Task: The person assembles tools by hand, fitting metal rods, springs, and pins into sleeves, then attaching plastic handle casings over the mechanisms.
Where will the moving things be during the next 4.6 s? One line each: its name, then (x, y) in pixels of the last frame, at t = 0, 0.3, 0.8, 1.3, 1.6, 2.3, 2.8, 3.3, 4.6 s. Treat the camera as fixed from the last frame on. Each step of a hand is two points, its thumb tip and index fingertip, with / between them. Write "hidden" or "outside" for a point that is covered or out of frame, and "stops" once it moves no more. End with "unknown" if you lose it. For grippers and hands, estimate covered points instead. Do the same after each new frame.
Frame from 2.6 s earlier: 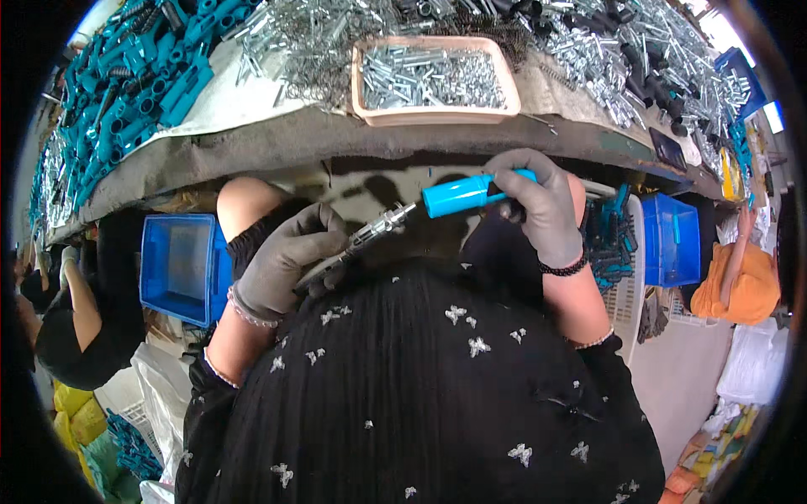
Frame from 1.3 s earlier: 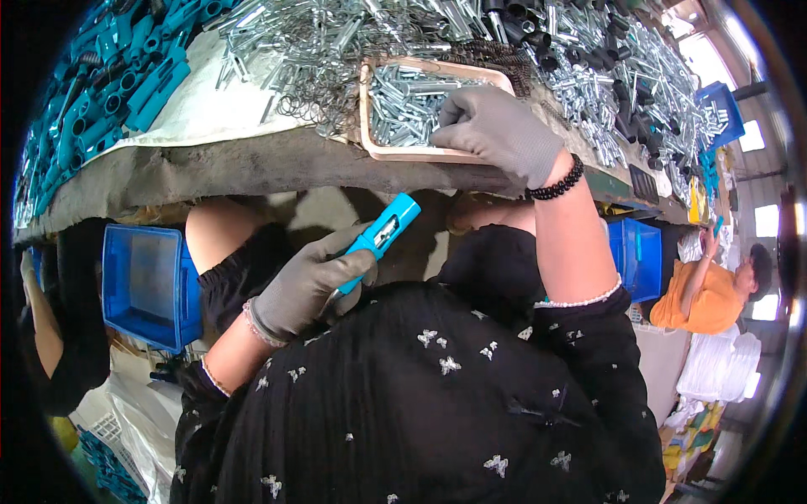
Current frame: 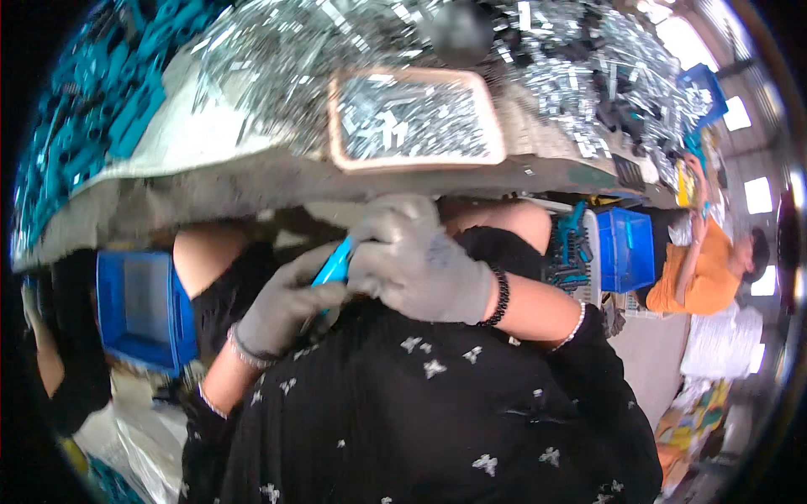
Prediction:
teal plastic handle casing: (335, 265) (350, 282) (375, 273) (382, 282) (357, 238) (333, 226) (333, 211) (348, 182) (324, 212)
metal rod and sleeve mechanism: hidden hidden hidden hidden hidden (321, 293) (319, 291) (337, 270) (312, 297)
left hand: (348, 292)/(361, 261) (357, 310)/(364, 272) (375, 305)/(375, 264) (373, 308)/(371, 265) (352, 283)/(364, 260) (300, 213)/(355, 225) (294, 200)/(352, 208) (318, 174)/(365, 183) (315, 209)/(338, 210)
right hand: (363, 283)/(362, 274) (371, 311)/(372, 288) (385, 290)/(382, 260) (405, 294)/(388, 268) (430, 94)/(410, 75) (546, 72)/(532, 49) (451, 130)/(452, 121) (457, 117)/(453, 111) (451, 145)/(455, 137)

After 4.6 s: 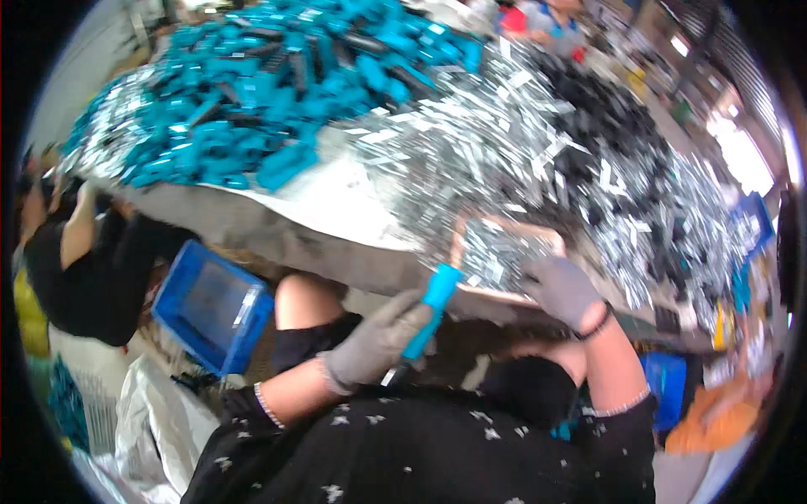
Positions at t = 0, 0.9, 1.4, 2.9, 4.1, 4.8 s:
teal plastic handle casing: (430, 311) (415, 274) (430, 294) (452, 288) (492, 360) (485, 337)
metal rod and sleeve mechanism: (401, 365) (396, 338) (403, 357) (417, 344) (451, 379) hidden
black plastic sleeve: hidden hidden hidden (523, 222) (523, 343) (490, 332)
small metal pin: hidden (453, 284) (444, 305) hidden hidden hidden
left hand: (428, 308)/(437, 313) (385, 256)/(432, 269) (396, 274)/(442, 307) (443, 278)/(457, 301) (483, 338)/(504, 355) (492, 343)/(489, 337)
right hand: (524, 284)/(528, 278) (476, 290)/(468, 282) (442, 312)/(450, 308) (533, 219)/(540, 189) (536, 349)/(530, 321) (600, 272)/(603, 265)

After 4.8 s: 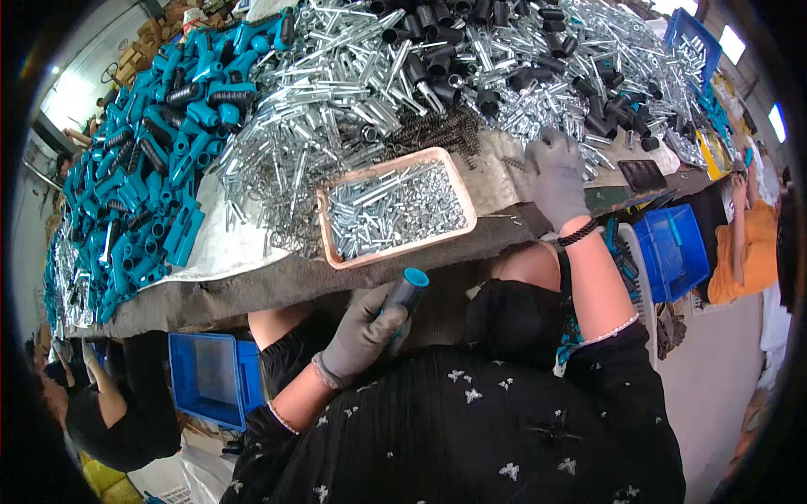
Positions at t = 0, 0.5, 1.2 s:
teal plastic handle casing: (402, 302) (377, 301) (274, 358)
black plastic sleeve: (406, 294) (379, 296) (277, 353)
coil spring: (516, 164) (507, 165) (248, 344)
left hand: (402, 310)/(416, 295) (376, 311)/(396, 297) (290, 375)/(267, 337)
right hand: (530, 160)/(530, 150) (524, 178)/(527, 170) (279, 338)/(269, 331)

